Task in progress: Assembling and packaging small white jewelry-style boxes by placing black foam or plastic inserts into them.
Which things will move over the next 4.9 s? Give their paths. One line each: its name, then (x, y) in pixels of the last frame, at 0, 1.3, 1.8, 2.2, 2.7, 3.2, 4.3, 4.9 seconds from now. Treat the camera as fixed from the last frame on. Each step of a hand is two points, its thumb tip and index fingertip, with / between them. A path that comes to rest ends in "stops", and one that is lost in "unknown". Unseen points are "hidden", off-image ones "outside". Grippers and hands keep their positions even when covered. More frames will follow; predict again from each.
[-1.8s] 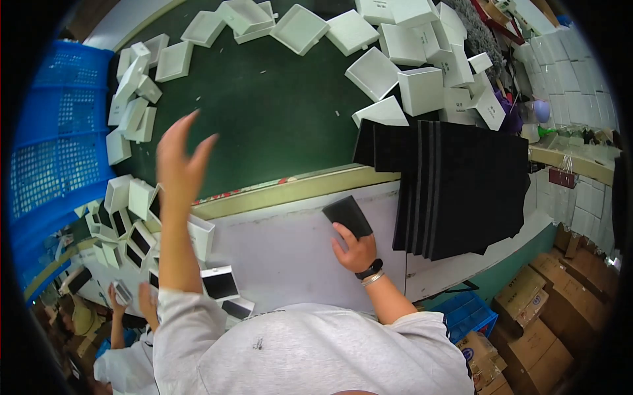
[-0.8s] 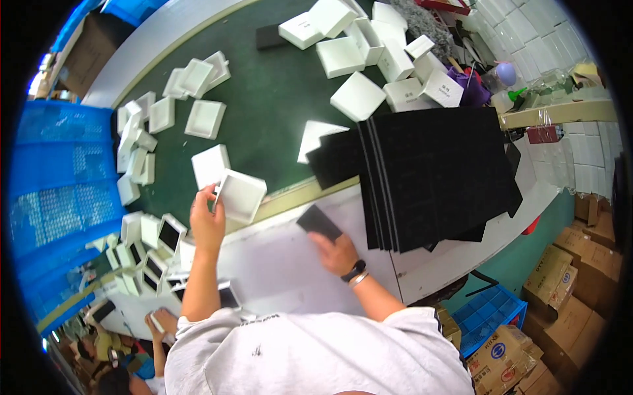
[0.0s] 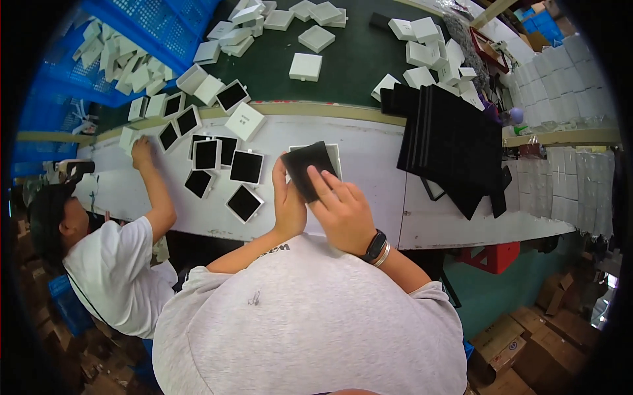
white box tray: (316, 170) (309, 204) (305, 187) (253, 168) stops
white box tray: (306, 66) (306, 66) (306, 66) (306, 66) (326, 93) (314, 146) (312, 187) (282, 173)
black foam insert: (310, 170) (308, 206) (304, 194) (252, 168) stops
black foam insert: (405, 100) (405, 100) (405, 100) (402, 99) (380, 91) (345, 117) (318, 192) (282, 174)
left hand: (294, 172)/(283, 151) (300, 191)/(297, 175) (295, 186)/(291, 167) (305, 106)/(308, 75) (303, 84)/(321, 81) (286, 123)/(327, 130) (275, 222)/(322, 164) (238, 141)/(238, 117)
right hand: (318, 205)/(316, 198) (320, 198)/(324, 184) (310, 184)/(319, 163) (391, 108)/(398, 87) (380, 101)/(388, 87) (325, 153)/(327, 120) (319, 223)/(327, 186) (357, 145)/(373, 124)

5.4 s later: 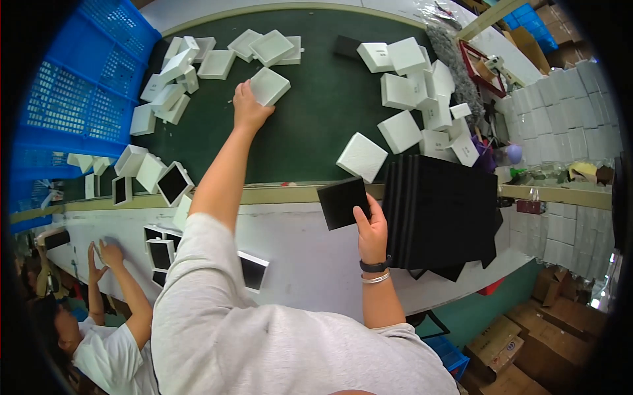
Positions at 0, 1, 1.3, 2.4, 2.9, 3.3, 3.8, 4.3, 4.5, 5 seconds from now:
white box tray: (268, 86) (284, 307) (285, 274) (231, 231) stops
white box tray: (272, 46) (272, 46) (272, 46) (279, 85) (300, 258) (274, 278) (296, 282) (316, 287) (303, 301) (301, 327)
black foam insert: (343, 202) (284, 310) (283, 271) (230, 231) stops
black foam insert: hidden hidden hidden hidden (414, 194) (464, 187) (390, 231) (363, 269) (316, 286) (314, 289)
black foam insert: hidden hidden hidden hidden hidden (444, 208) (391, 256) (373, 268) (322, 302) (321, 321)
left hand: (273, 109)/(249, 78) (302, 323)/(260, 322) (290, 302)/(257, 267) (265, 110)/(263, 99) (282, 277)/(280, 271) (264, 289)/(260, 283) (290, 293)/(275, 253) (307, 303)/(305, 259) (310, 317)/(302, 271) (310, 331)/(306, 319)
right hand: (354, 206)/(359, 190) (279, 341)/(289, 302) (278, 322)/(278, 302) (416, 226)/(427, 217) (412, 206)/(424, 197) (455, 217)/(454, 208) (390, 260)/(402, 247) (373, 272)/(376, 255) (313, 319)/(319, 303) (304, 330)/(326, 307)

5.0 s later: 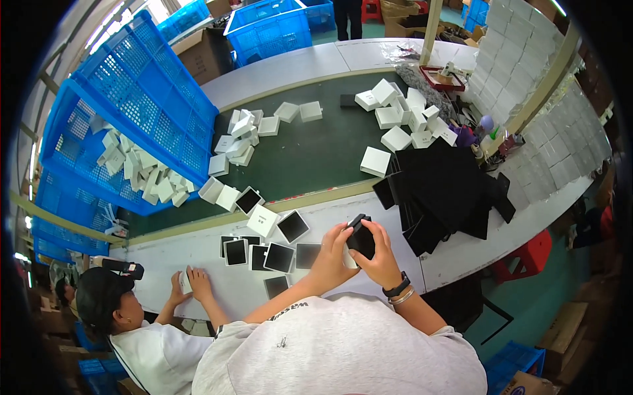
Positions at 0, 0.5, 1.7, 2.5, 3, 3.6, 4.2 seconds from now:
white box tray: (350, 251) (349, 244) (340, 253) (278, 259) stops
white box tray: (286, 112) (286, 112) (286, 112) (286, 112) (287, 110) (358, 249) (351, 261)
white box tray: (268, 125) (268, 125) (268, 125) (268, 125) (268, 122) (328, 220) (335, 228)
white box tray: (311, 112) (311, 112) (311, 112) (311, 112) (310, 114) (361, 218) (367, 242)
black foam insert: (356, 232) (352, 229) (341, 255) (278, 259) stops
black foam insert: (363, 240) (363, 240) (369, 240) (367, 241) (362, 262) (381, 254) (367, 262)
left hand: (359, 265)/(350, 227) (353, 263)/(348, 231) (334, 242)/(330, 230) (288, 167)/(279, 151) (304, 120)/(294, 117) (350, 239)/(350, 236) (344, 267)/(341, 260)
right hand: (353, 254)/(363, 223) (353, 255)/(356, 230) (357, 244)/(366, 235) (357, 246)/(364, 225) (353, 260)/(356, 239) (366, 258)/(377, 239) (355, 277)/(360, 254)

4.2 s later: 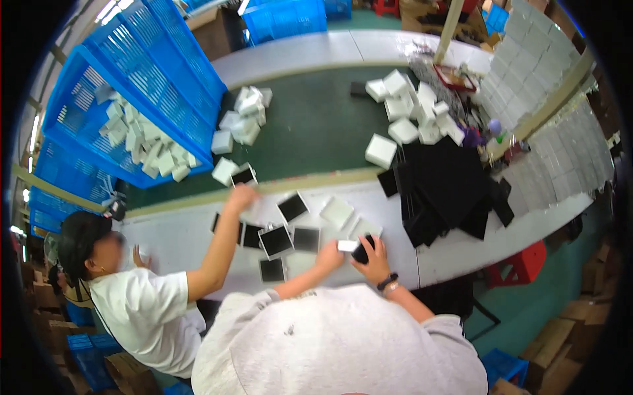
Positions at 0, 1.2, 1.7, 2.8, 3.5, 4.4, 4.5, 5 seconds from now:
white box tray: (347, 247) (336, 267) (330, 262) (235, 196) stops
white box tray: (336, 210) (336, 210) (336, 210) (335, 210) (335, 242) (296, 191) (301, 197) (302, 191)
black foam insert: (363, 249) (344, 268) (332, 261) (235, 196) stops
black foam insert: hidden hidden hidden (416, 175) (340, 240) (296, 191) (301, 198) (302, 191)
black foam insert: hidden hidden hidden (415, 228) (415, 228) (417, 227) (419, 226) (358, 230)
left hand: (340, 252)/(337, 245) (330, 247)/(351, 249) (300, 245)/(331, 245) (327, 209)/(322, 198) (329, 215)/(342, 223) (292, 192)/(289, 177) (299, 202)/(299, 182) (347, 231)/(343, 226)
right hand: (351, 263)/(357, 239) (329, 294)/(333, 256) (330, 294)/(337, 266) (416, 183)/(418, 169) (337, 270)/(332, 237) (409, 241)/(428, 213) (410, 239)/(431, 211) (352, 245)/(355, 222)

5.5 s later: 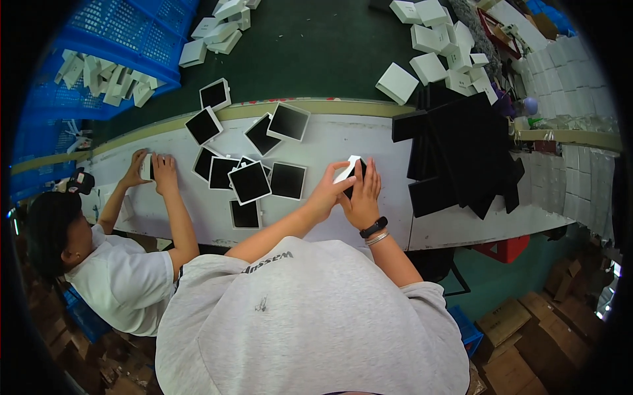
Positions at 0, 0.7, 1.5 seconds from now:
white box tray: (350, 177) (247, 152) (239, 126)
black foam insert: (356, 178) (249, 152) (234, 127)
white box tray: (228, 41) (228, 41) (239, 51)
left hand: (352, 180)/(347, 166) (243, 153)/(244, 137) (251, 40)/(235, 24)
right hand: (336, 193)/(357, 162) (337, 164)/(339, 150) (353, 109)/(360, 98)

